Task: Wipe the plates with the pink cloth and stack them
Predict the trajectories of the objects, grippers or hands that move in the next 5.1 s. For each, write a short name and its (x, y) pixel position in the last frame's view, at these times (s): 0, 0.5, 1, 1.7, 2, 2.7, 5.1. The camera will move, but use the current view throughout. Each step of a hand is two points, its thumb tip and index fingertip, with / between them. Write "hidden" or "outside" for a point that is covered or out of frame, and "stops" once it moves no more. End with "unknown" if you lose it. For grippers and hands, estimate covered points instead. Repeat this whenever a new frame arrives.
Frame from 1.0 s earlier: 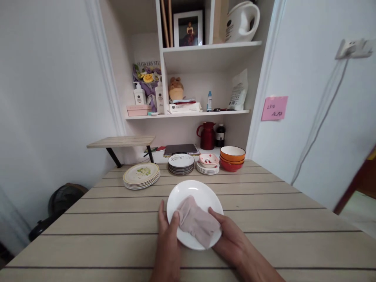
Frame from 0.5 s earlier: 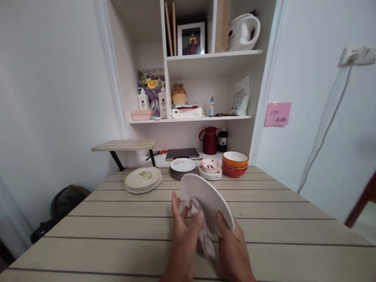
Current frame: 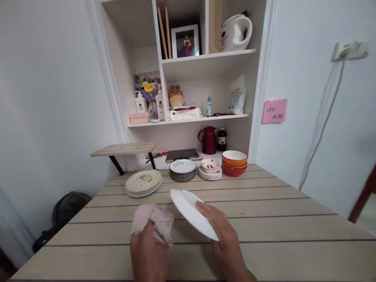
plain white plate: (194, 214) (191, 228) (180, 248) (188, 232) (189, 233) (177, 251) hidden
pink cloth: (153, 222) (172, 220) (176, 224) (156, 209) (168, 232) (188, 211) (163, 216)
left hand: (157, 215)/(156, 210) (162, 225)/(171, 201) (167, 231)/(185, 212) (152, 217)/(163, 194) (160, 238)/(178, 218) (183, 215)/(197, 203) unknown
right hand: (212, 228)/(198, 210) (196, 238)/(184, 225) (189, 260)/(176, 248) (201, 244)/(189, 228) (200, 244)/(188, 228) (187, 257)/(178, 258) (168, 215)/(161, 216)

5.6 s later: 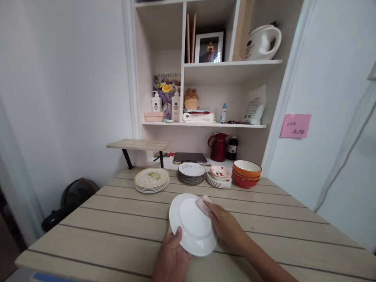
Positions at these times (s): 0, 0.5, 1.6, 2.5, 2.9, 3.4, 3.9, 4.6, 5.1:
plain white plate: (194, 224) (198, 227) (199, 229) (201, 231) (198, 227) (199, 230) stops
pink cloth: (204, 205) (186, 216) hidden (198, 205) (200, 231) (191, 201) (189, 236) (198, 204) (189, 220)
left hand: (184, 226)/(181, 208) (188, 224)/(187, 211) (189, 225)/(186, 210) (189, 225)/(186, 211) (189, 224)/(187, 210) (188, 225)/(184, 211) (190, 226)/(190, 213) (187, 223)/(184, 214) (188, 224)/(187, 212)
right hand: (211, 212)/(203, 202) (191, 223)/(182, 216) unknown

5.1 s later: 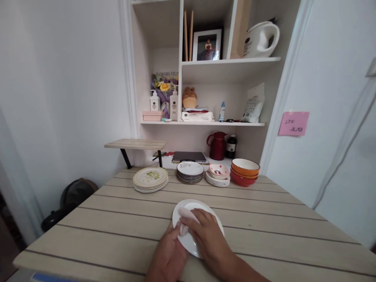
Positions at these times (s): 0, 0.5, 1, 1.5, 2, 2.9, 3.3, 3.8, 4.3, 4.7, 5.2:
plain white plate: (198, 228) (196, 226) (185, 209) (201, 199) (207, 219) (197, 206) (199, 202) (196, 204) (197, 205) (197, 206) (200, 205)
pink cloth: (186, 219) (193, 201) (245, 201) (257, 186) (210, 218) (193, 206) (198, 201) (197, 207) (194, 211) (197, 213) (197, 218)
left hand: (186, 222)/(184, 210) (184, 221)/(181, 209) (180, 213)/(173, 202) (203, 218)/(204, 205) (216, 238)/(221, 239) (204, 233)/(209, 224) (196, 219)/(193, 204) (207, 226)/(199, 204) (182, 225)/(190, 206) (202, 228)/(196, 204) (191, 238)/(206, 220)
right hand: (191, 228)/(179, 220) (197, 204)/(191, 200) (239, 194)/(233, 193) (257, 179)/(256, 175) (216, 195)/(208, 189) (203, 204)/(199, 202) (207, 201)/(201, 198) (207, 202)/(197, 200) (210, 202)/(199, 201) (209, 201)/(197, 202) (214, 201)/(202, 202)

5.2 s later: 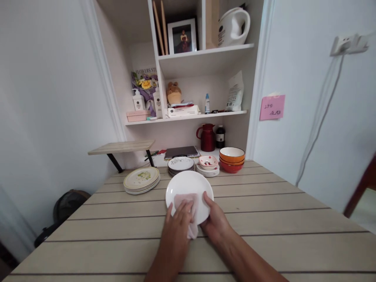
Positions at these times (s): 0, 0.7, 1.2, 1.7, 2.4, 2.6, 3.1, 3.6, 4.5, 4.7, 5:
plain white plate: (190, 198) (188, 201) (179, 205) (187, 204) (184, 205) (185, 204) (184, 210) (179, 208) (182, 204) (184, 206) (188, 206)
pink cloth: (187, 211) (187, 215) (182, 216) (188, 227) (201, 223) (201, 229) (182, 226) (191, 220) (191, 218) (197, 213) (192, 224)
left hand: (182, 231)/(195, 211) (187, 227)/(197, 215) (183, 226)/(190, 212) (191, 240)/(204, 231) (209, 233)/(213, 218) (208, 246)/(215, 233) (186, 237)/(194, 226) (196, 229)/(199, 213) (197, 228)/(201, 214) (206, 220)/(207, 208) (200, 237)/(206, 223)
right hand: (202, 192)/(192, 195) (201, 193)/(190, 196) (191, 203)/(183, 201) (201, 191)/(188, 195) (199, 192)/(183, 201) (204, 188)/(187, 199) (201, 192)/(186, 200) (197, 196)/(181, 202) (199, 195)/(185, 197) (199, 194)/(185, 202) (204, 189)/(190, 197)

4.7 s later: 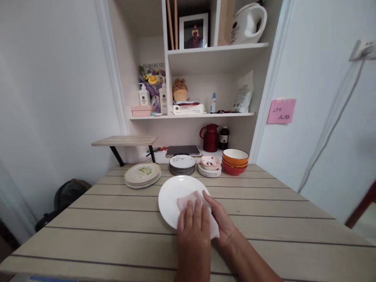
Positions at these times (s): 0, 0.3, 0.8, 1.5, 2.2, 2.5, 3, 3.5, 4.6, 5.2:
plain white plate: (184, 204) (188, 204) (182, 203) (183, 213) (192, 217) (189, 218) (192, 215) stops
pink cloth: (197, 212) (192, 223) (190, 214) (166, 219) (177, 213) (173, 212) (192, 205) hidden (202, 210) (202, 227)
left hand: (206, 220)/(207, 208) (199, 236)/(206, 222) (195, 223)/(197, 210) (166, 229)/(177, 215) (173, 230)/(179, 205) (173, 225)/(181, 223) (194, 224)/(205, 216) unknown
right hand: (201, 193)/(185, 200) (206, 188)/(191, 195) (199, 196)/(184, 197) (198, 199)/(187, 203) (206, 213)/(195, 206) (205, 213)/(193, 206) (211, 211)/(200, 206) (209, 211)/(199, 205) (211, 212)/(202, 204) (209, 214)/(198, 208)

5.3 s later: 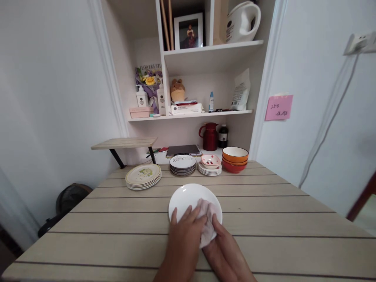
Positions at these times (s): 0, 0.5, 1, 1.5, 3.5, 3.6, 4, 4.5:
pink cloth: (206, 220) (187, 211) (193, 204) (195, 216) (197, 214) (194, 213) (184, 209) (203, 207)
left hand: (200, 227)/(212, 216) (183, 221)/(192, 214) (192, 212)/(197, 203) (190, 227)/(198, 214) (194, 222)/(201, 207) unknown

